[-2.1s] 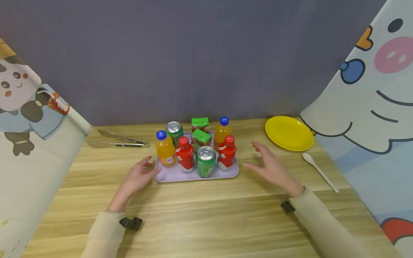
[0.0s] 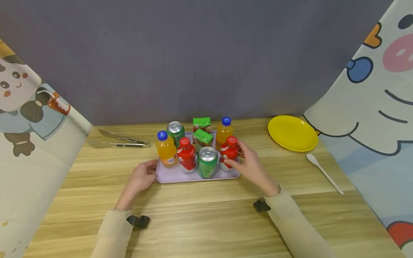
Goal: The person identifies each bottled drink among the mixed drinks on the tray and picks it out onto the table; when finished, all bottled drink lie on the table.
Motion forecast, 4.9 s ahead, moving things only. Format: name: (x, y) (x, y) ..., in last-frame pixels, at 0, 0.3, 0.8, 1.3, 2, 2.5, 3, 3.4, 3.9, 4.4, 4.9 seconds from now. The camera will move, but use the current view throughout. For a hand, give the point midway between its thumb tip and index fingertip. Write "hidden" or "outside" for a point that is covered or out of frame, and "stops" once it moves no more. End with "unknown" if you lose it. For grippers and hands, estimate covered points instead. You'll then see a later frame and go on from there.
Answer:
red and white drink bottle: (229, 154) (229, 153) (235, 150) (246, 143) (246, 132) (244, 129) stops
right hand: (229, 152) (230, 152) (237, 148) (249, 140) (248, 129) (247, 126) (248, 126) (253, 126) (250, 128) (240, 132) (232, 134)

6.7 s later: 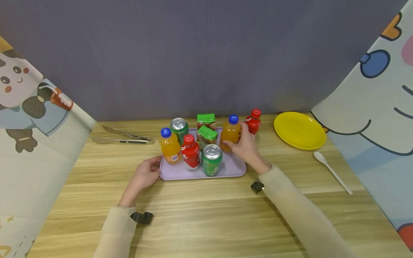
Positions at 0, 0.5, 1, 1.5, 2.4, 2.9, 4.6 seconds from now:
orange drink bottle with blue cap: (230, 134) (234, 135) (245, 138) (260, 137) (274, 129) (271, 125) (268, 126)
right hand: (232, 132) (235, 133) (247, 137) (262, 137) (277, 127) (274, 124) (247, 141)

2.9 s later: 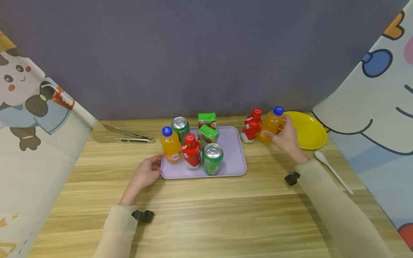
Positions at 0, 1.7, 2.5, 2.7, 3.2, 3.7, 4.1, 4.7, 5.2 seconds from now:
red and white drink bottle: (192, 151) (192, 151) (192, 151) (192, 151) (192, 151) (192, 151) (191, 151) (191, 151) (189, 142)
right hand: (275, 123) (248, 140) (209, 145) (202, 145) (194, 145) (191, 146) (190, 148) (189, 148) (187, 138)

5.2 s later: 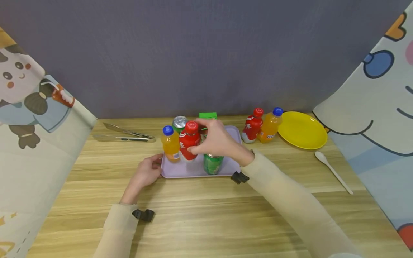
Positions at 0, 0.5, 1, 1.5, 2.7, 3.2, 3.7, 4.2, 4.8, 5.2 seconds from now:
red and white drink bottle: (190, 142) (202, 131) (231, 130) (254, 130) (259, 141) stops
right hand: (189, 137) (201, 128) (233, 125) (256, 126) (262, 137) (261, 138) (261, 137) (266, 134) (258, 129) (236, 131)

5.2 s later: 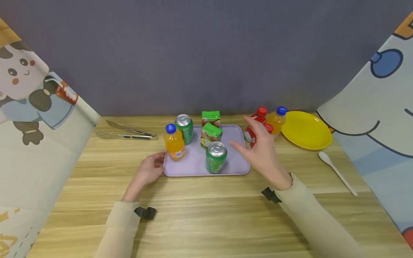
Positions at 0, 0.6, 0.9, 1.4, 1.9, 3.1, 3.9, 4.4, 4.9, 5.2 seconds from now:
orange drink bottle with blue cap: (174, 142) (174, 142) (174, 142) (174, 142) (174, 142) (174, 141) (174, 143) (175, 145) (185, 150) (197, 148)
right hand: (239, 130) (210, 133) (196, 136) (179, 140) (176, 142) (174, 137) (173, 139) (175, 141) (186, 144) (199, 143)

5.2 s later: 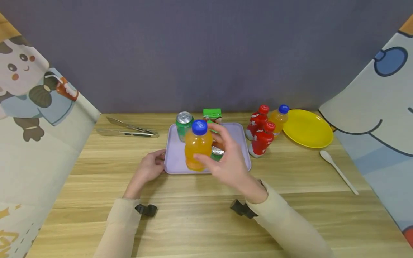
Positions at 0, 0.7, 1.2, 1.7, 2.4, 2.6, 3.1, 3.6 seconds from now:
orange drink bottle with blue cap: (198, 146) (231, 144) (251, 145) (272, 145) (286, 143) stops
right hand: (201, 141) (236, 139) (258, 141) (280, 141) (293, 138) stops

